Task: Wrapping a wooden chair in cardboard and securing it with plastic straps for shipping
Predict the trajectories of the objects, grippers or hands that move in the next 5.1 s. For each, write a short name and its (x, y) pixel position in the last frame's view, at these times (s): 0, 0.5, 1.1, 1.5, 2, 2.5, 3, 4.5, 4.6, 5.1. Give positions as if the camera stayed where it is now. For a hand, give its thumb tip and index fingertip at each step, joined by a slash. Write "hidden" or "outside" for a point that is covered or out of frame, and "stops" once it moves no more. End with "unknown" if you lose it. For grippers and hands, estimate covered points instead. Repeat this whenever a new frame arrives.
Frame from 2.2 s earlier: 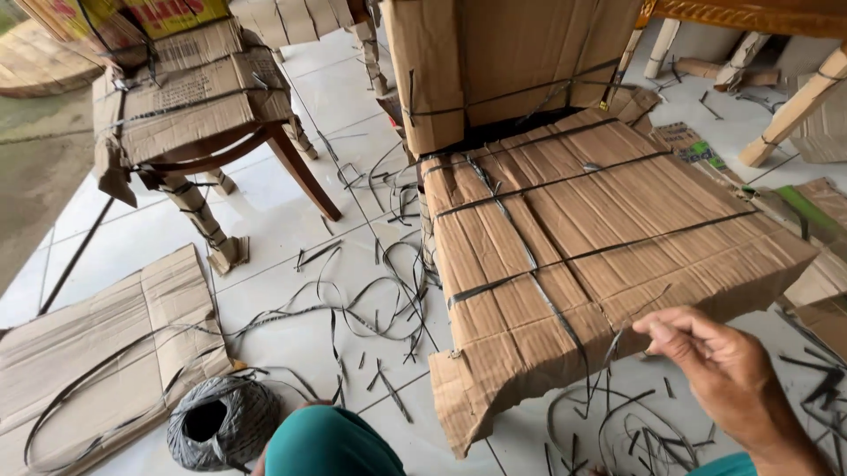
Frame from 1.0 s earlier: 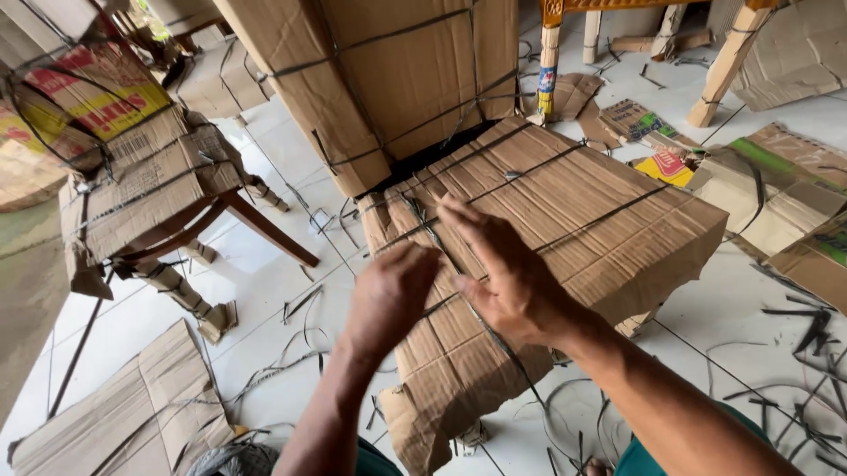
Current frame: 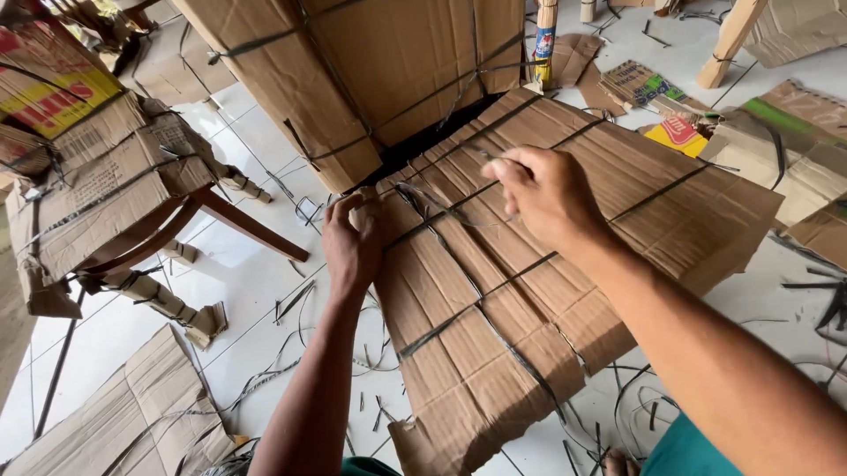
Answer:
long grey plastic strap: (487, 165) (427, 173) (431, 160) (421, 155) (411, 165) (411, 165) (407, 166) (420, 164) stops
left hand: (376, 212)/(363, 197) (380, 184)/(330, 168) (387, 180)/(362, 172) (385, 184)/(360, 174) (387, 185)/(361, 172) (386, 185)/(361, 174) (386, 184)/(358, 170) (382, 208)/(365, 173) stops
right hand: (494, 168)/(490, 170) (434, 177)/(435, 180) (435, 164)/(439, 169) (424, 159)/(428, 164) (422, 161)/(421, 164) (420, 156)/(417, 162) (420, 160)/(415, 162) (427, 155)/(426, 151) stops

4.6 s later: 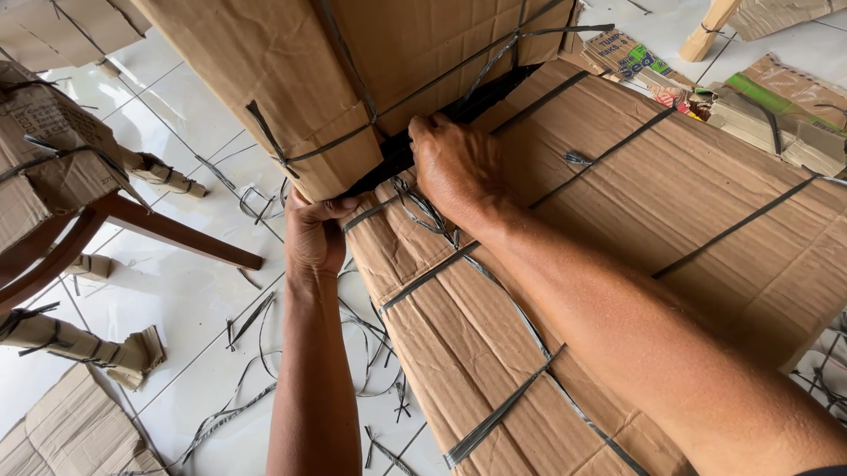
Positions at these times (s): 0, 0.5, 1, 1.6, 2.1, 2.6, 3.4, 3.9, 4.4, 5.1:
cardboard-wrapped wooden chair: (510, 178) (510, 178) (510, 178) (510, 178) (510, 178) (510, 178) (510, 178) (510, 178) (506, 177) (604, 170)
long grey plastic strap: (413, 152) (412, 159) (410, 157) (401, 170) (426, 152) (425, 160) (412, 163) stops
left hand: (356, 213)/(327, 161) (357, 213)/(325, 159) (358, 211)/(326, 157) (357, 211)/(327, 161) (346, 208)/(332, 169) (358, 210)/(330, 162) (351, 208)/(338, 168) (346, 204)/(336, 174) (326, 204)/(338, 204) (496, 348)/(466, 295)
right hand: (418, 146)/(418, 139) (423, 146)/(418, 140) (423, 142)/(416, 144) (403, 150)/(413, 142) (427, 129)/(442, 138) (434, 153)/(433, 147) (414, 141)/(412, 144) (586, 111)/(584, 63) (669, 427)/(682, 356) (842, 177)/(822, 178)

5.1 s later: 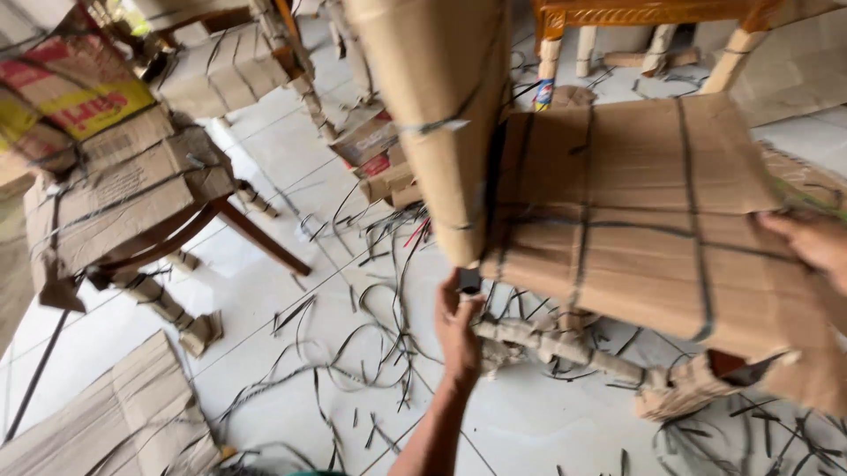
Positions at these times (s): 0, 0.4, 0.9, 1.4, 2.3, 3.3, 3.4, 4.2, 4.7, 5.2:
cardboard-wrapped wooden chair: (569, 198) (608, 190) (661, 189) (619, 209) stops
long grey plastic strap: (596, 205) (551, 217) (504, 230) (474, 268) (477, 339) (500, 310) (496, 304) hidden hidden (496, 294)
left hand: (475, 300)/(459, 270) (553, 333)/(514, 281) (485, 237)/(478, 223) (466, 281)/(471, 279) (478, 350)/(482, 352) (504, 319)/(505, 316) (497, 315)/(498, 311) (525, 258)/(521, 258) (519, 255)/(518, 251) (500, 298)/(494, 299)

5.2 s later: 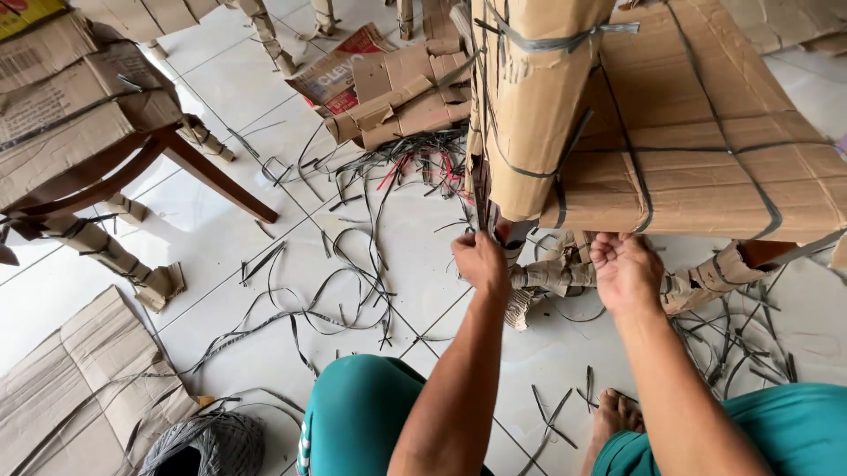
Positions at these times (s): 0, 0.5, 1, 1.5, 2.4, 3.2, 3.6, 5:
long grey plastic strap: (479, 231) (571, 265) (539, 258) (605, 270) (615, 248) (608, 253) (572, 240) (597, 260)
dark grey plastic strap offcut: hidden hidden (607, 345) (650, 397) (793, 435) (563, 334) (614, 328) (584, 372)
left hand: (485, 234)/(478, 235) (563, 252)/(571, 248) (539, 257)/(536, 247) (596, 294)/(619, 272) (624, 265)/(618, 276) (604, 256)/(609, 278) (568, 246)/(573, 273) (601, 281)/(598, 295)
right hand: (633, 233)/(624, 234) (580, 295)/(569, 280) (600, 322)/(590, 327) (601, 391)/(593, 401) (734, 409)/(771, 414) (582, 350)/(576, 347) (710, 345)/(697, 356) (615, 341)/(615, 335)

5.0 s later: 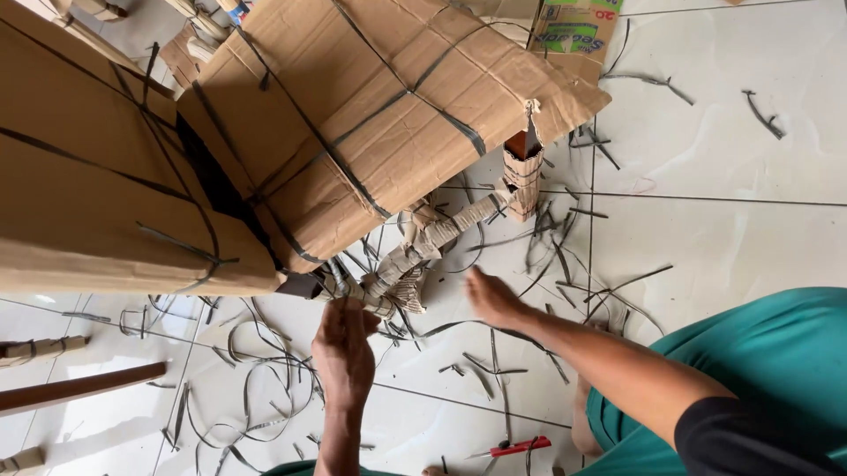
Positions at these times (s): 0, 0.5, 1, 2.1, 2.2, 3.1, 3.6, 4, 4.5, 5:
long grey plastic strap: (341, 288) (312, 298) (311, 309) (360, 290) (369, 300) (338, 321) (354, 293) (353, 289) (353, 290) (359, 304)
left hand: (355, 305)/(367, 313) (305, 300)/(313, 308) (308, 316)/(316, 330) (355, 307)/(372, 293) (358, 308)/(372, 300) (329, 306)/(346, 311) (357, 305)/(375, 314) (355, 304)/(379, 310) (353, 302)/(374, 323) (358, 306)/(373, 323)
right hand: (470, 289)/(473, 279) (445, 300)/(437, 311) (696, 89)/(696, 101) (402, 290)/(397, 280) (400, 311)/(394, 306) (366, 337)/(355, 321) (366, 293)/(368, 291) (364, 290)/(365, 288) (362, 269)/(345, 260) (362, 298)/(370, 300)

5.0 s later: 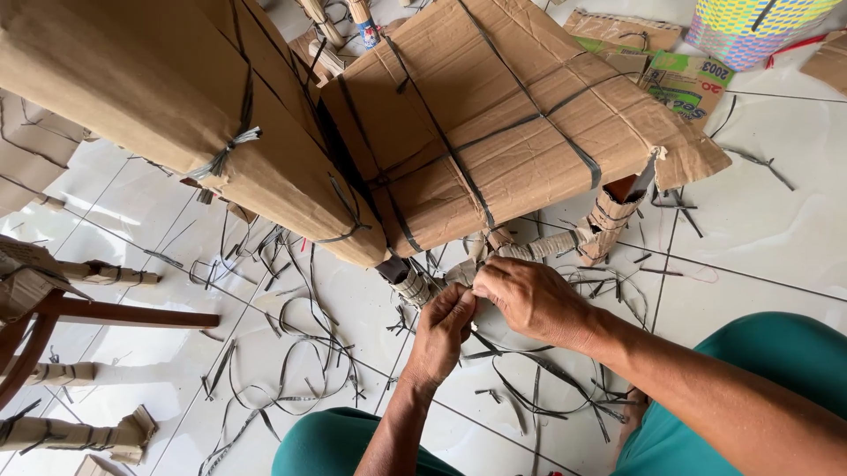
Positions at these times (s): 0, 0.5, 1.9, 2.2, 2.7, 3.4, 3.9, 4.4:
long grey plastic strap: (472, 291) (466, 273) (459, 280) (458, 283) (456, 281) (453, 277) stops
left hand: (470, 292)/(479, 312) (463, 280)/(464, 287) (452, 283)/(461, 289) (457, 292)/(455, 289) (456, 293)/(460, 291) (448, 279)/(455, 282) (447, 276)/(458, 285) (457, 278)/(463, 285)
right hand: (480, 285)/(483, 289) (484, 264)/(481, 279) (465, 282)/(460, 289) (462, 277)/(463, 283) (463, 277)/(458, 278) (463, 279)/(453, 275) (465, 276)/(462, 273) (469, 278)/(462, 275)

